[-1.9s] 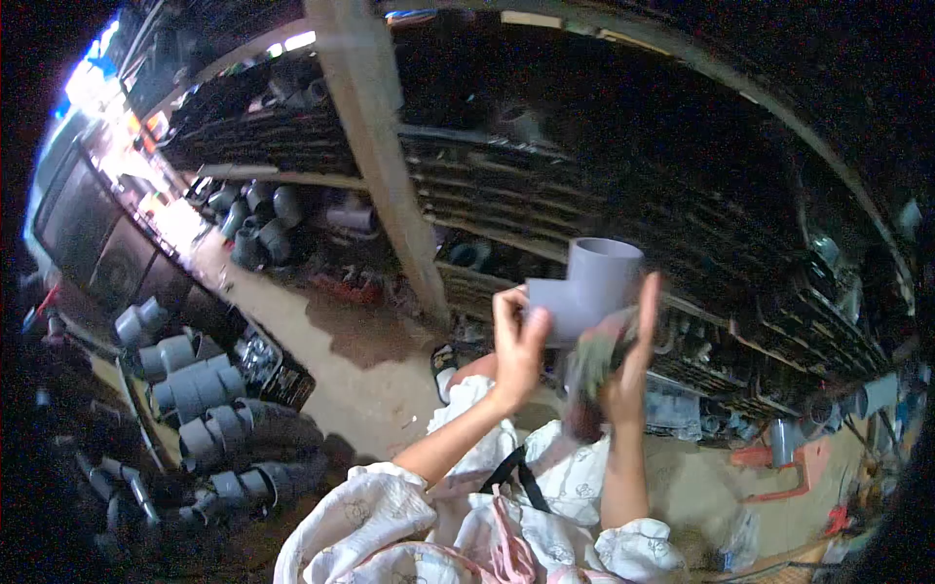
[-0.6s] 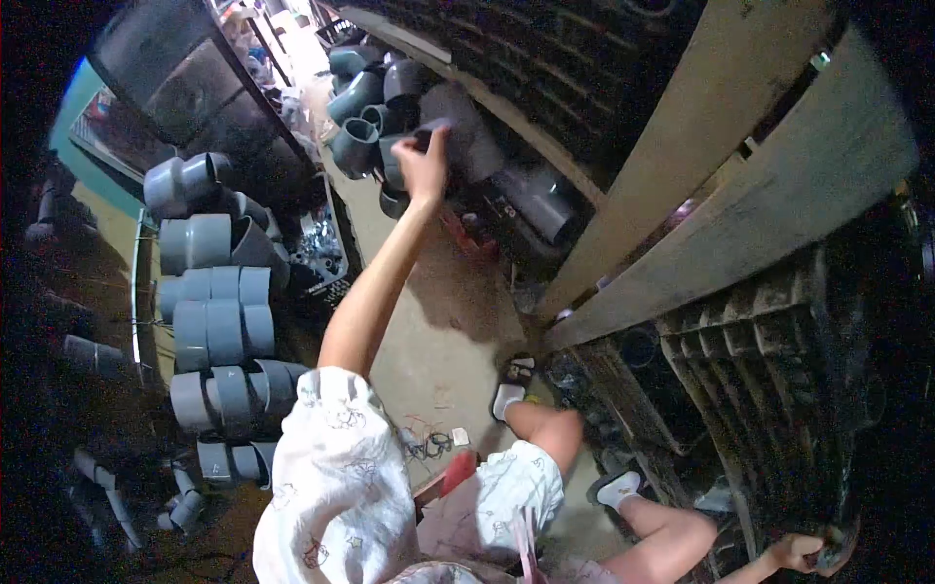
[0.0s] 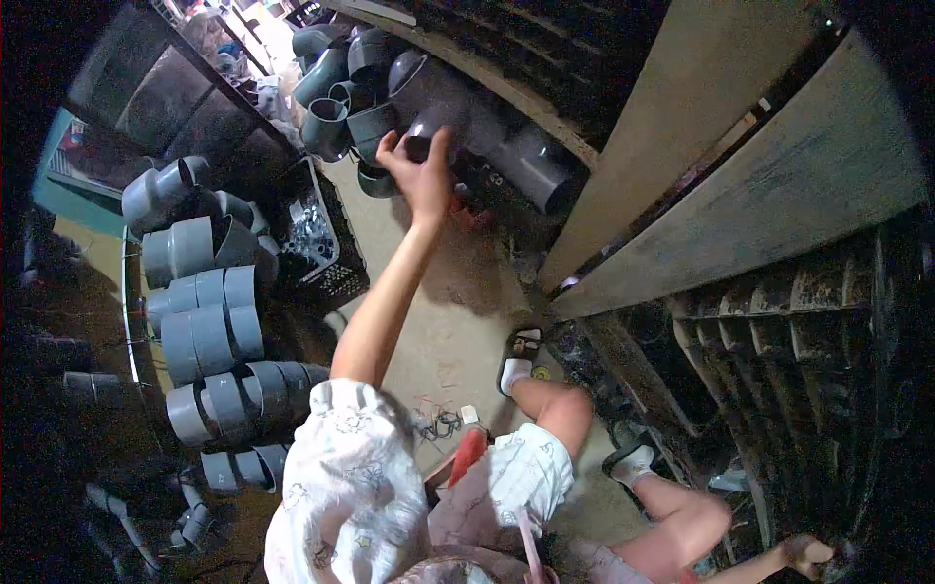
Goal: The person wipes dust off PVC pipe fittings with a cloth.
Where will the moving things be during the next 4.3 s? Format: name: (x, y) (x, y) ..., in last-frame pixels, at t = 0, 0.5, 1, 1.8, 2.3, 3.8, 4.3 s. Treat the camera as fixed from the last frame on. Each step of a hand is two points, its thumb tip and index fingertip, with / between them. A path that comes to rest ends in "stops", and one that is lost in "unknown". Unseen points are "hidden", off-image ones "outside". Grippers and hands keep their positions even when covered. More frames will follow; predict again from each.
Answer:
grey PVC tee fitting: (443, 114) (496, 338) (533, 435) (560, 414) (559, 411) (545, 405) (534, 404)
green and red patterned cloth: hidden (720, 525) (505, 505) (517, 465) (522, 460) (509, 470) (499, 470)
left hand: (442, 130)/(399, 130) (438, 322)/(452, 310) (499, 393)/(500, 379) (472, 113)/(469, 104) (472, 115)/(471, 107) (474, 129)/(465, 132) (468, 124)/(462, 118)

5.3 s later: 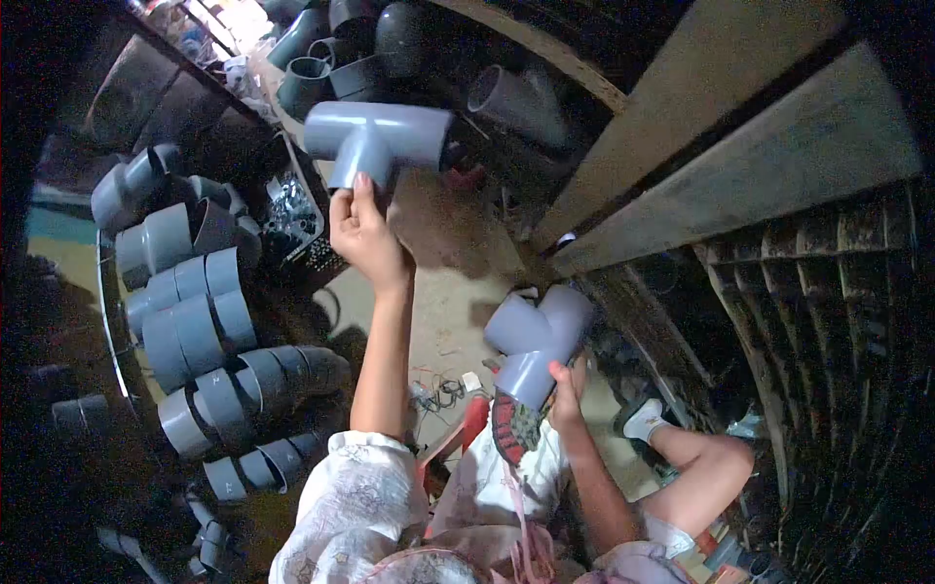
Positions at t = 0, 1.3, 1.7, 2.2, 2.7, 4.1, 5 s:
grey PVC tee fitting: (541, 342) (534, 103) stops
grey PVC tee fitting: (375, 140) (405, 385) (440, 428) (618, 525) (704, 579) (888, 460) hidden
green and red patterned cloth: (516, 426) (485, 313) (539, 439) outside outside hidden hidden
left hand: (359, 176)/(373, 189) (365, 403)/(371, 407) (378, 452)/(390, 456) outside outside unknown
right hand: (558, 363)/(566, 340) (543, 287)/(542, 271) (587, 431)/(578, 408) (655, 550)/(627, 513) outside/(717, 583) unknown

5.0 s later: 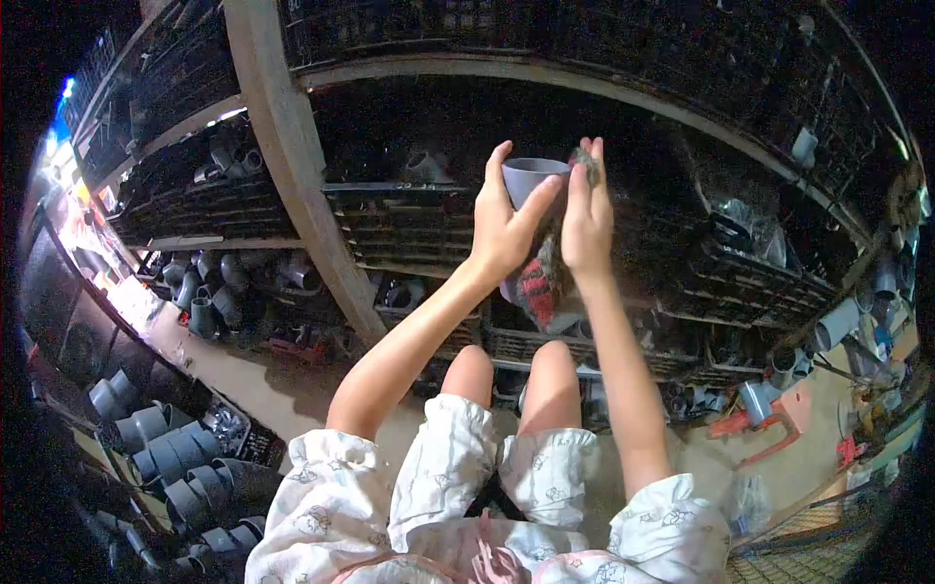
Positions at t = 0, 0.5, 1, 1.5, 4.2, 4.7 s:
grey PVC tee fitting: (532, 219) (497, 201) (482, 204) (486, 207) hidden (529, 290)
green and red patterned cloth: (545, 270) (491, 273) (536, 224) (529, 256) hidden (538, 388)
left hand: (552, 184)/(507, 145) (483, 168)/(453, 140) (480, 150)/(439, 124) (457, 143)/(445, 147) unknown
right hand: (570, 173)/(593, 143) (483, 217)/(512, 156) (514, 220)/(531, 161) (525, 232)/(528, 187) unknown

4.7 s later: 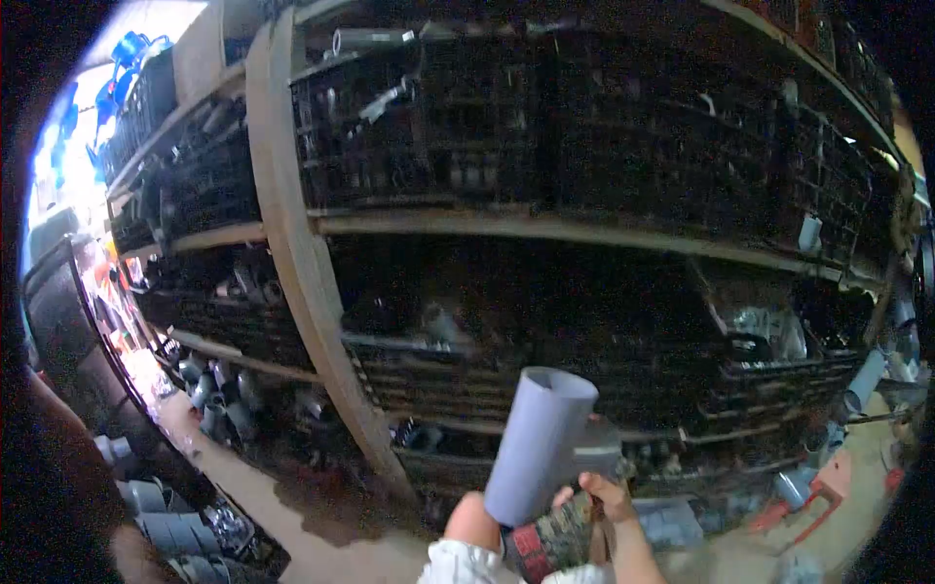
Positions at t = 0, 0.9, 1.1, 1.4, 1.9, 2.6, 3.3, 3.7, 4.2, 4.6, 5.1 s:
grey PVC tee fitting: (544, 445) (536, 432) (534, 428) (489, 371) (525, 339) (549, 337) (534, 366) (517, 394) (502, 348) (592, 349) (641, 347)
green and red patterned cloth: (552, 537) (549, 525) (548, 522) (505, 477) (518, 367) (576, 365) (581, 373) (567, 417) (531, 356) (637, 361) (694, 342)

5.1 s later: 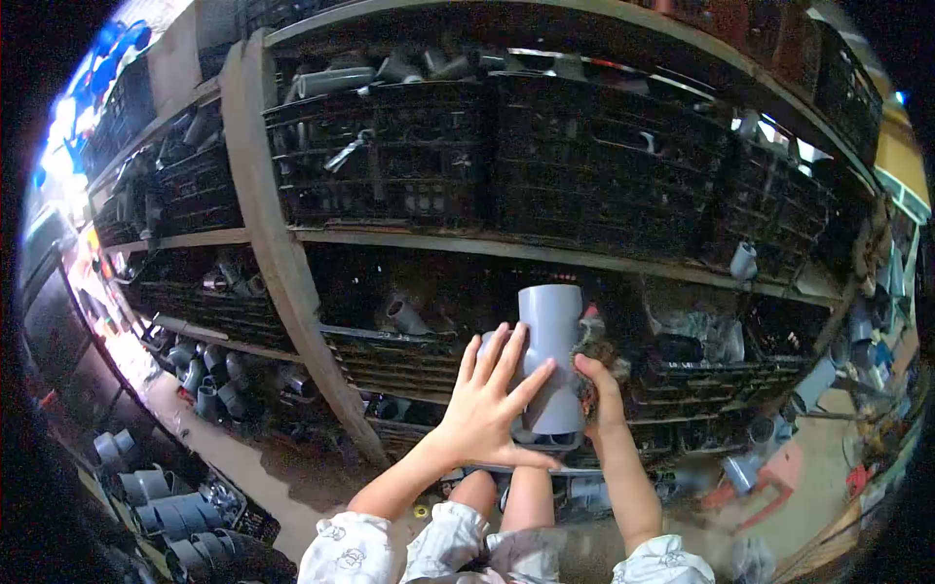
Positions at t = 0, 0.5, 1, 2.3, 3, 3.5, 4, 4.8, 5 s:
grey PVC tee fitting: (545, 361) (472, 355) (449, 333) (498, 348) (479, 355) (499, 362) (492, 362) (460, 362) (456, 353)
green and red patterned cloth: (596, 358) (522, 302) (498, 318) (574, 348) (530, 310) (511, 308) (521, 313) (536, 371) (572, 377)
left hand: (552, 449)/(553, 358) (474, 412)/(458, 315) (424, 347)/(451, 327) (463, 341)/(449, 306) (491, 369)/(473, 338) (504, 403)/(471, 340) (500, 402)/(473, 344) (468, 371)/(453, 347) (448, 356)/(447, 345)
right hand: (576, 359)/(558, 349) (508, 303)/(540, 269) (475, 337)/(508, 297) (542, 366)/(533, 355) (530, 337)/(550, 318) (541, 310)/(509, 335) (558, 322)/(547, 296) (553, 382)/(538, 362) (600, 384)/(588, 367)

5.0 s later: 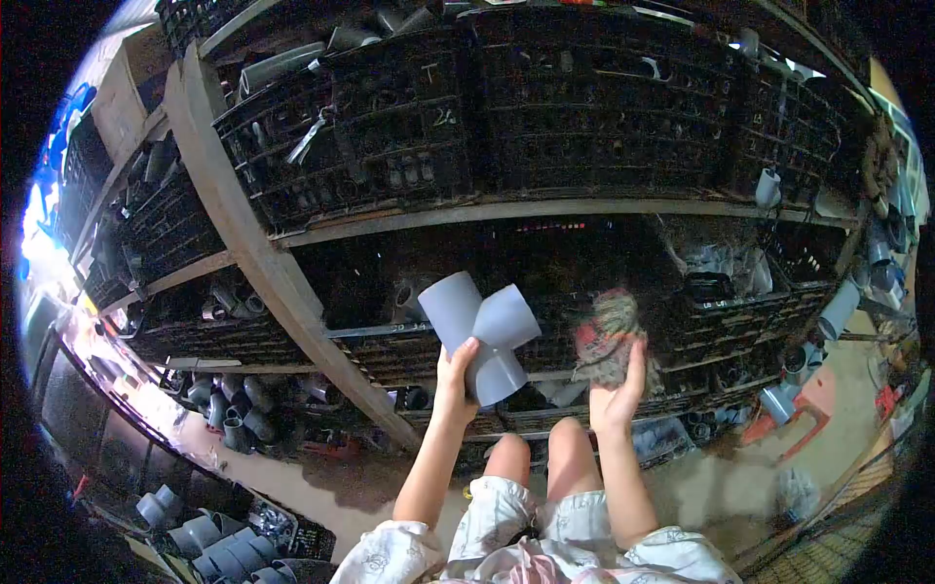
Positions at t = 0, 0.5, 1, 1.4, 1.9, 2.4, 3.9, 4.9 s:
grey PVC tee fitting: (479, 334) (481, 323) (518, 350) (477, 322) (505, 333) (480, 320) (507, 335) (342, 489)
green and red patterned cloth: (611, 339) (549, 351) (564, 373) (539, 351) (561, 347) (513, 276) (566, 318) (605, 301)
left hand: (471, 341)/(467, 327) (512, 358)/(458, 323) (544, 391)/(492, 346) (494, 354)/(454, 329) (471, 341)/(470, 323) (470, 327)/(495, 292) (470, 353)/(476, 301) (345, 496)/(320, 492)
right hand: (643, 343)/(625, 325) (558, 342)/(550, 319) (573, 313)/(537, 315) (519, 370)/(535, 332) (524, 367)/(551, 306) (511, 332)/(511, 275) (570, 338)/(525, 315) (619, 332)/(618, 314)

